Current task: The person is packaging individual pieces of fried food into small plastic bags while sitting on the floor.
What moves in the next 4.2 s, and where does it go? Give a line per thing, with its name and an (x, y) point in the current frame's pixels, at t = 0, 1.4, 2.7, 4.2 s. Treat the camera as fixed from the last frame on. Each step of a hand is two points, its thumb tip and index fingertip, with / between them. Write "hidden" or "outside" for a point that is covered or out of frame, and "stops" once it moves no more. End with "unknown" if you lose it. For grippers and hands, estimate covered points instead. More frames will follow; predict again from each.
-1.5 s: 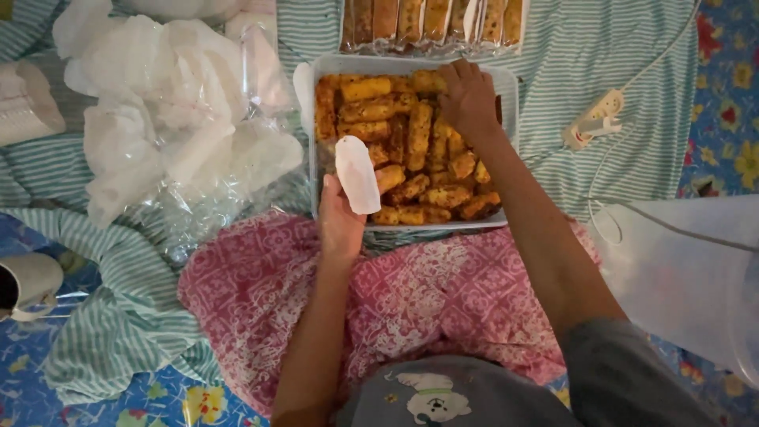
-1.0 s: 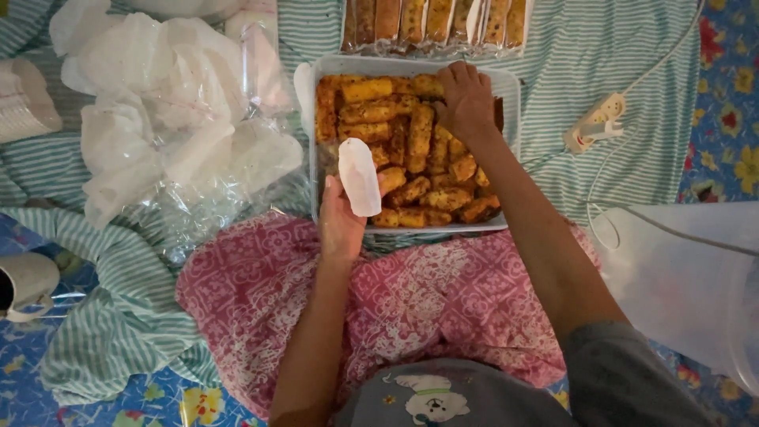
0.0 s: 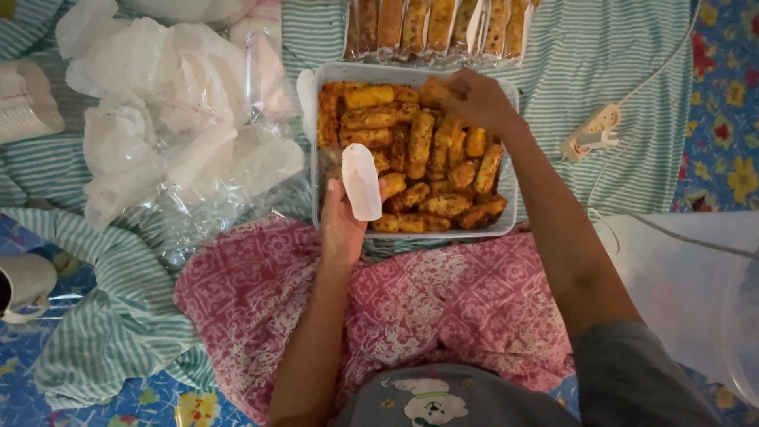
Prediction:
white paper liner: (362, 183) (387, 198) (391, 197) (416, 218)
golden fried food stick: (438, 93) (390, 206) (402, 193) (416, 216)
left hand: (330, 185)/(358, 167) (366, 198)/(389, 186) (376, 198)/(387, 181) (410, 207)/(414, 198)
right hand: (445, 103)/(449, 90) (392, 208)/(403, 192) (395, 215)/(415, 193) (426, 212)/(424, 199)

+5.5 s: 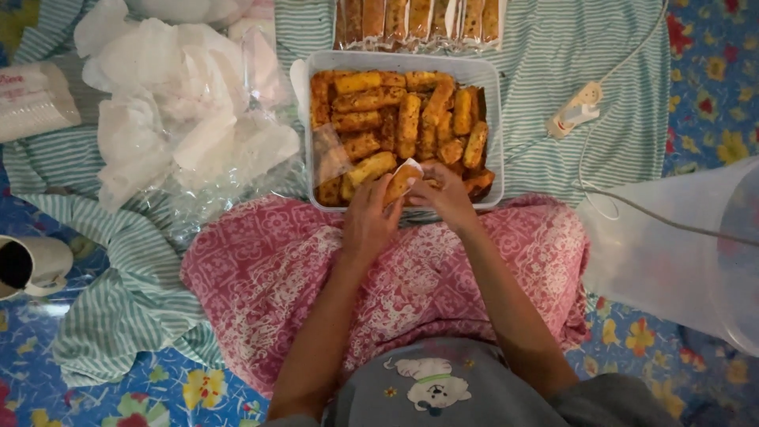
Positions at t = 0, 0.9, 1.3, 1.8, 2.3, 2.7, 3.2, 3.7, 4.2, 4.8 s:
white paper liner: (403, 181) (387, 183) (377, 165) (365, 142) (360, 150) (356, 159) stops
golden fried food stick: (402, 184) (391, 186) (392, 186) (365, 146) (358, 150) (355, 158) stops
small clear plastic bag: (330, 153) (329, 149) (336, 141) (422, 98) (445, 143) (432, 163) (413, 172) (417, 166) (425, 163) (441, 164)
left hand: (401, 198)/(391, 173) (406, 200)/(395, 176) (402, 194)/(389, 171) (371, 158)/(355, 143) (371, 163)/(343, 143) (394, 175)/(381, 167) (408, 190)/(407, 185) (409, 191)/(404, 193) (416, 186)/(419, 175) (413, 198)/(424, 193)
right hand: (409, 181)/(417, 169) (334, 140)/(338, 137) (341, 119)/(340, 120) (464, 137)/(458, 136) (450, 171)/(448, 171) (437, 180)/(435, 179) (414, 198)/(415, 196) (423, 181)/(427, 177) (428, 177)/(430, 183) (465, 162)/(449, 142)

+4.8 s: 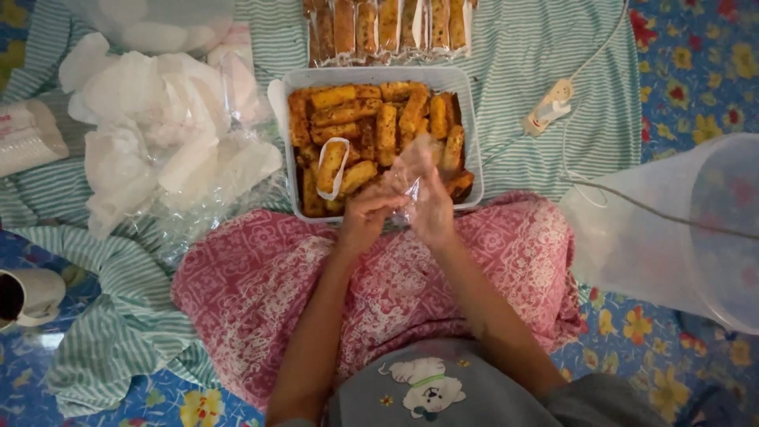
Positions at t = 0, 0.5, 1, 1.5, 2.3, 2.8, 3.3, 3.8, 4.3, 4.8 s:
white paper liner: (332, 168) (332, 168) (332, 168) (332, 168) (334, 159) (336, 160) (336, 171) (390, 213) (405, 205) (410, 190)
golden fried food stick: (331, 167) (331, 167) (331, 167) (331, 167) (333, 159) (335, 160) (336, 171) (387, 215) (402, 207) (409, 192)
small clear plastic bag: (416, 170) (429, 169) (434, 179) (430, 175) (448, 158) (455, 158) (457, 154) (458, 155) (451, 158) (443, 158)
left hand: (392, 204)/(402, 198) (388, 204)/(404, 191) (393, 208)/(404, 187) (401, 209)/(400, 178) (346, 175)/(313, 156) (343, 173)/(314, 159) (340, 180)/(326, 168) (382, 232)/(358, 194) (404, 220)/(378, 192) (418, 208)/(392, 184)
right hand: (439, 166)/(424, 148) (451, 174)/(446, 153) (452, 172)/(425, 156) (445, 162)/(429, 157) (454, 152)/(438, 146) (458, 151)/(438, 144) (464, 151)/(437, 143) (463, 152)/(437, 142) (445, 159)/(422, 142) (437, 160)/(416, 149)

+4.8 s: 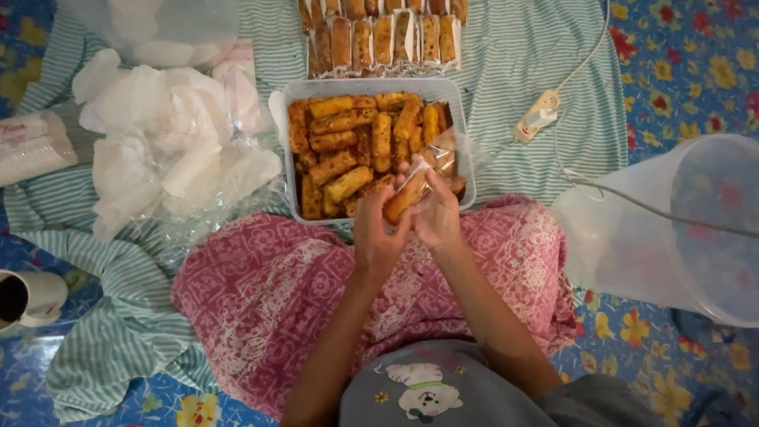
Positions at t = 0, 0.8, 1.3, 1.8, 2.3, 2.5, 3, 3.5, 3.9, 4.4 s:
white paper liner: (408, 193) (419, 179) (414, 172) (418, 187) (416, 185) (418, 182) (416, 175) (423, 182) (413, 189) (416, 206)
golden fried food stick: (407, 196) (416, 182) (411, 176) (415, 190) (415, 187) (417, 185) (416, 178) (423, 183) (413, 191) (416, 206)
small clear plastic bag: (439, 164) (432, 172) (421, 171) (421, 186) (416, 192) (418, 190) (416, 184) (422, 194) (413, 204) (420, 219)
left hand: (415, 209)/(391, 187) (405, 216)/(390, 200) (397, 209)/(384, 196) (403, 225)/(385, 213) (397, 222)/(383, 221) (397, 218)/(385, 218) (399, 212)/(386, 209) (394, 225)/(387, 221) (399, 224)/(402, 218) (394, 239)/(394, 232)
right hand: (433, 165)/(413, 156) (426, 170)/(403, 166) (399, 194)/(394, 175) (447, 163)/(423, 152) (407, 185)/(401, 170) (404, 186)/(401, 173) (404, 185)/(397, 179) (436, 166)/(412, 175) (427, 182)/(406, 187) (415, 216)/(407, 193)

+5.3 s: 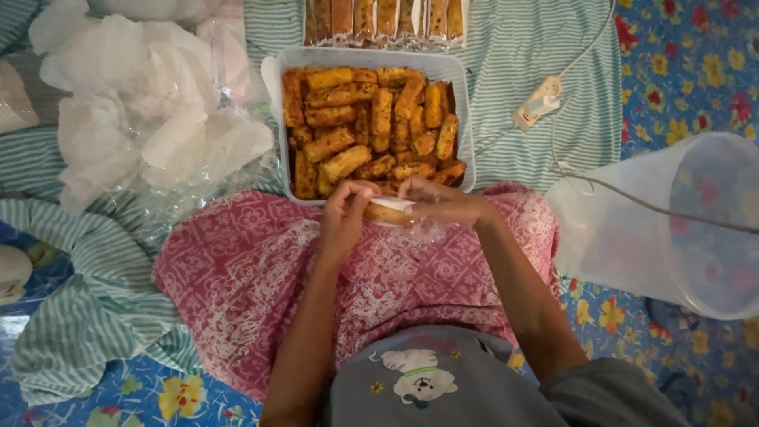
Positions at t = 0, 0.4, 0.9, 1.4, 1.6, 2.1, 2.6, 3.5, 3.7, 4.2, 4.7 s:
white paper liner: (389, 208) (387, 199) (389, 204) (390, 207) (391, 206) (393, 212) (397, 217) (404, 213) (399, 206) (394, 185) (412, 191)
golden fried food stick: (388, 213) (387, 206) (387, 210) (388, 213) (389, 213) (391, 218) (396, 223) (401, 213) (397, 207) (390, 192) (410, 198)
small clear plastic bag: (400, 212) (394, 202) (391, 199) (391, 201) (392, 201) (393, 206) (397, 212) (407, 211) (406, 205) (402, 180) (422, 183)
left hand: (369, 191)/(373, 201) (363, 184)/(370, 193) (360, 182)/(367, 191) (365, 185)/(367, 191) (364, 189)/(364, 191) (363, 191)/(364, 191) (364, 199)/(355, 174) (401, 234)/(392, 202) (399, 220)/(388, 195) (385, 195)/(377, 180) (390, 197)/(381, 190)
right hand: (408, 210)/(402, 194) (408, 192)/(407, 191) (408, 195)/(408, 194) (409, 193)/(410, 192) (409, 191)/(409, 188) (416, 191)/(415, 166) (414, 196)/(416, 162) (419, 183)/(420, 154) (426, 157)/(422, 144) (400, 195)/(403, 194) (405, 175)/(415, 173)

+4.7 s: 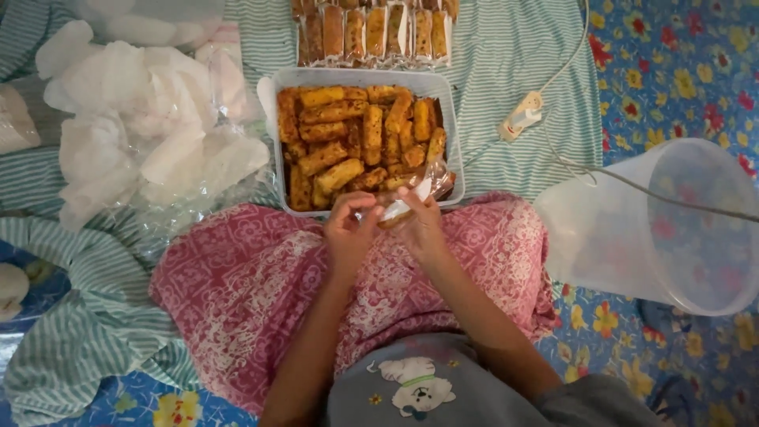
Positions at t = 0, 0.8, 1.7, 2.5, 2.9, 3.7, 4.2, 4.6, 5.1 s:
white paper liner: (404, 203) (416, 198) (407, 187) (384, 226) (385, 231) (382, 224) (392, 220) (396, 227) (386, 225)
golden fried food stick: (403, 210) (418, 203) (411, 193) (391, 226) (391, 231) (386, 225) (396, 218) (400, 225) (390, 222)
small clear plastic bag: (414, 195) (423, 189) (409, 181) (383, 214) (381, 218) (378, 217) (387, 210) (395, 224) (386, 222)
left hand: (383, 209)/(374, 202) (395, 220)/(389, 212) (399, 238)/(391, 226) (370, 221)/(366, 201) (365, 215)/(364, 210) (369, 209)/(366, 203) (365, 218)/(359, 184) (397, 228)/(387, 189) (370, 217)/(382, 196)
right hand: (397, 187)/(406, 186) (410, 176)/(414, 182) (386, 203)/(397, 197) (375, 251)/(380, 235) (378, 262)/(380, 241) (379, 249)/(394, 230) (379, 241)/(392, 225) (383, 248)/(398, 232) (373, 246)/(389, 230)

